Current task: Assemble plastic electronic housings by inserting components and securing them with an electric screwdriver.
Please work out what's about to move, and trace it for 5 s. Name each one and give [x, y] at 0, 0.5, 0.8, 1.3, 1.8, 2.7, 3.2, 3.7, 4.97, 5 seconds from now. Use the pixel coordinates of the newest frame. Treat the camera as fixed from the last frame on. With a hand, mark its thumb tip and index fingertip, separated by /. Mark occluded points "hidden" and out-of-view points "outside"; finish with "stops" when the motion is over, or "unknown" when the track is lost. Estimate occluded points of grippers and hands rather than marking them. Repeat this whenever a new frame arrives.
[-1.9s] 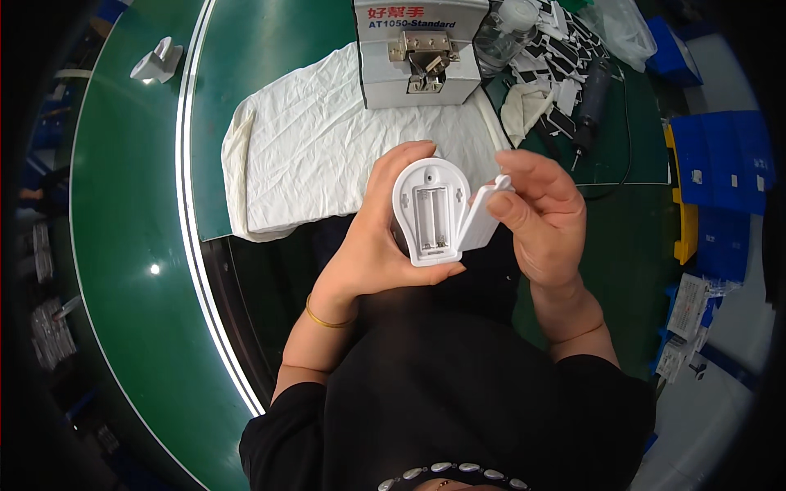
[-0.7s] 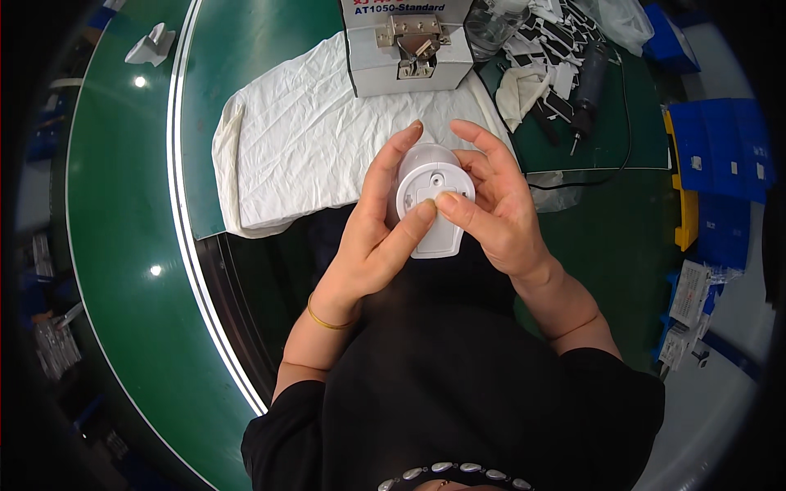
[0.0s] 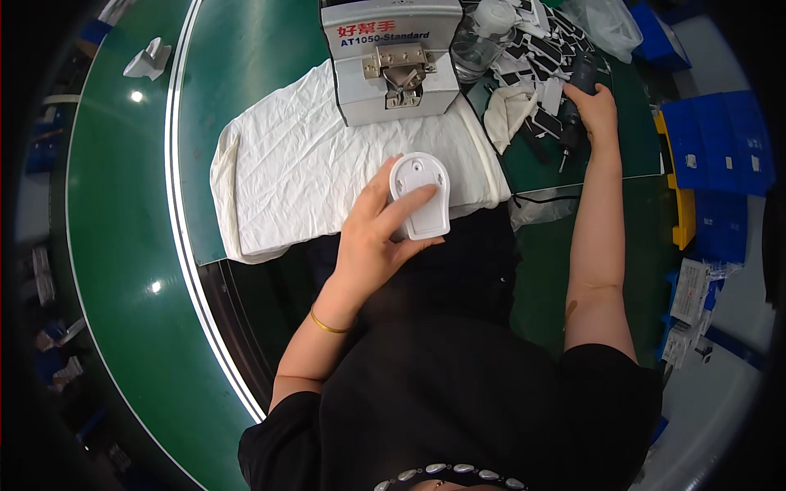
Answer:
dark electric screwdriver: [577, 101] [603, 60] outside [418, 2] [501, 123] [462, 108] [606, 73] [598, 109] stops
small white wiping rag: [507, 113] [507, 113] [507, 113] [507, 113] [507, 113] [507, 113] [507, 113] [507, 113] [461, 180] [461, 181]
left hand: [433, 238]/[432, 192] [434, 241]/[434, 196] [431, 242]/[435, 199] [431, 240]/[435, 198] [430, 243]/[435, 196] [432, 240]/[437, 195] [434, 236]/[433, 194] [430, 234]/[426, 192] [436, 232]/[378, 166] [435, 232]/[379, 166]
right hand: [564, 84]/[595, 83] [632, 43]/[623, 5] outside outside [460, 105]/outside [415, 102]/[445, 5] [602, 36]/[598, 24] [587, 85]/[588, 89] [457, 185]/[439, 172] [459, 188]/[440, 175]

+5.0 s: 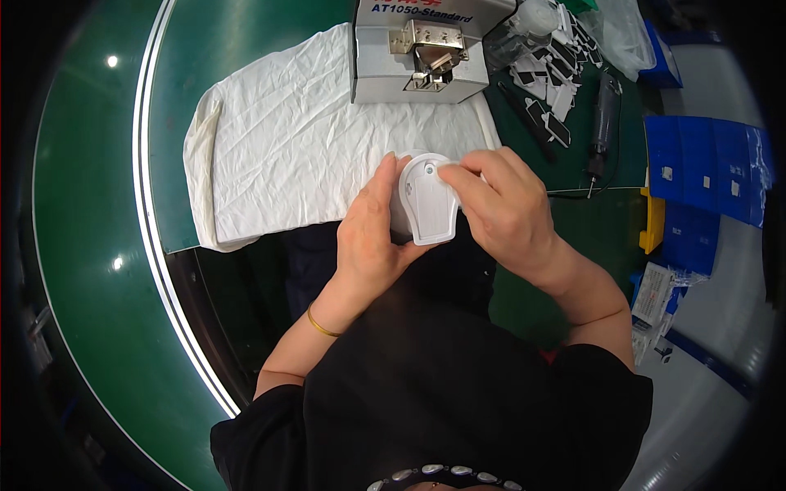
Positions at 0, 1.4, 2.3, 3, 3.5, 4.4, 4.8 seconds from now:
white plastic housing: [426, 199] [431, 201] [430, 200] [427, 200] [429, 203] [410, 199] [381, 206]
white battery cover: [430, 205] [432, 203] [432, 202] [429, 202] [429, 205] [400, 192] [360, 164]
small white wiping rag: [474, 180] [460, 220] [463, 235] [450, 238] [460, 224] [506, 96] [506, 96]
left hand: [435, 228]/[391, 154] [435, 225]/[391, 151] [436, 224]/[386, 151] [436, 227]/[384, 151] [435, 227]/[383, 152] [443, 258]/[349, 140] [348, 223]/[337, 172]
right hand: [469, 186]/[455, 172] [467, 193]/[458, 184] [467, 220]/[463, 213] [466, 243]/[455, 235] [469, 206]/[466, 199] [434, 249]/[437, 198] [411, 235]/[406, 177]

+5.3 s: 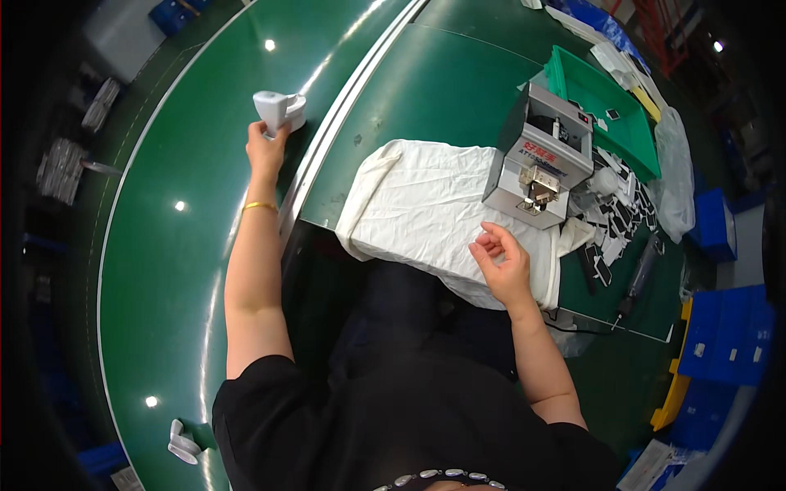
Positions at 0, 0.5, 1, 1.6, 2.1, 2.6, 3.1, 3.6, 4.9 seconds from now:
white plastic housing: [278, 112] [301, 95] stops
white plastic housing: [183, 443] [183, 443] [180, 413] [457, 244] [507, 299] [493, 295] [494, 301] [493, 301] [493, 285]
white battery cover: hidden hidden hidden [598, 272] [554, 262] [541, 261] [552, 284] [507, 309] [499, 289]
left hand: [286, 124]/[269, 124] [182, 239]/[158, 242] [158, 381]/[159, 390] [433, 260]/[439, 209] [510, 318]/[534, 235] [507, 342]/[510, 233] [496, 358]/[512, 244] [502, 355]/[509, 239] [495, 320]/[508, 247]
right hand: [472, 247]/[482, 224] [481, 247]/[486, 229] [471, 247]/[476, 230] [596, 272]/[603, 262] [552, 276]/[572, 235] [532, 278]/[561, 246] [550, 282]/[564, 261] [510, 309]/[518, 285] [617, 260]/[631, 250]

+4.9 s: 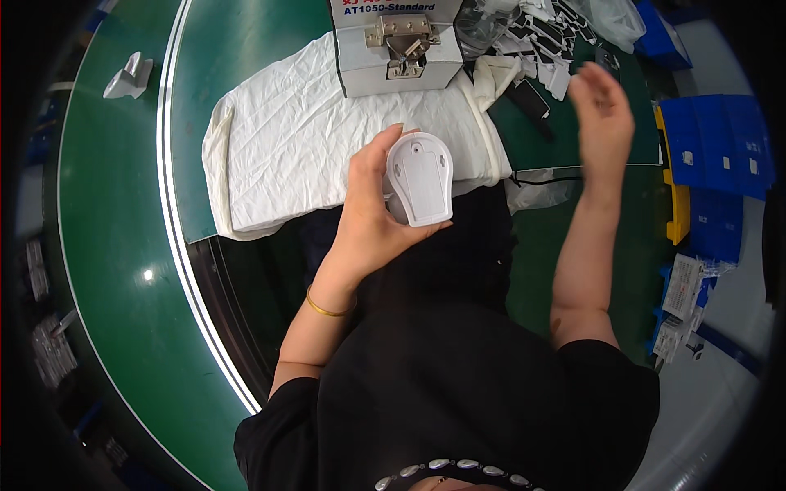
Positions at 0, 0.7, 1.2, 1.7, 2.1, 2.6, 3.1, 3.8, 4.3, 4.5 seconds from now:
dark electric screwdriver: [607, 68] [637, 93] outside outside outside [562, 32] [560, 54] [551, 36] [560, 36] [551, 13]
white plastic housing: [419, 179] [428, 175] [432, 174] [433, 177] [430, 176] [432, 174] [433, 176] [435, 175] [432, 174] [428, 172]
white battery cover: [422, 185] [430, 182] [435, 182] [436, 185] [435, 184] [434, 182] [437, 185] [439, 184] [436, 183] [432, 182]
left hand: [441, 222]/[403, 130] [433, 217]/[446, 164] stops
right hand: [565, 86]/[579, 69] [639, 83]/[629, 49] outside outside outside [520, 23]/outside [465, 73]/outside [456, 67]/outside [440, 68]/outside [445, 62]/outside

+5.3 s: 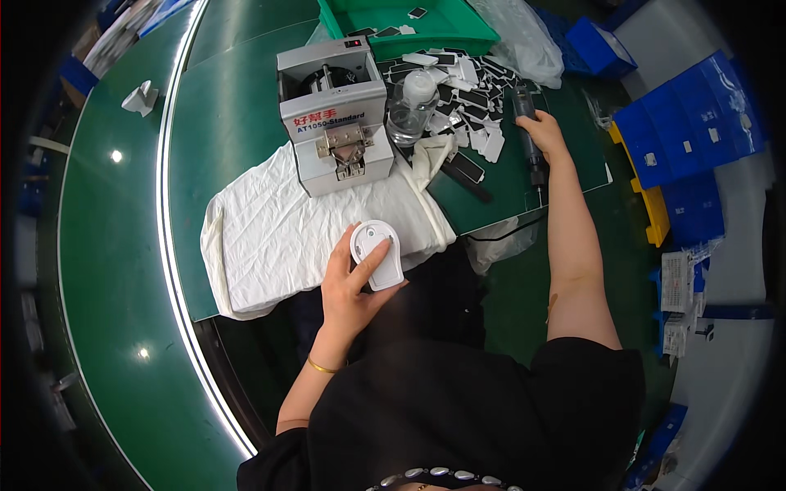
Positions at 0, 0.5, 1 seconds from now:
small white wiping rag: [431, 158] [432, 152] [382, 235]
right hand: [517, 120]/[521, 118] [427, 153]/[435, 140] [398, 210]/[388, 202]

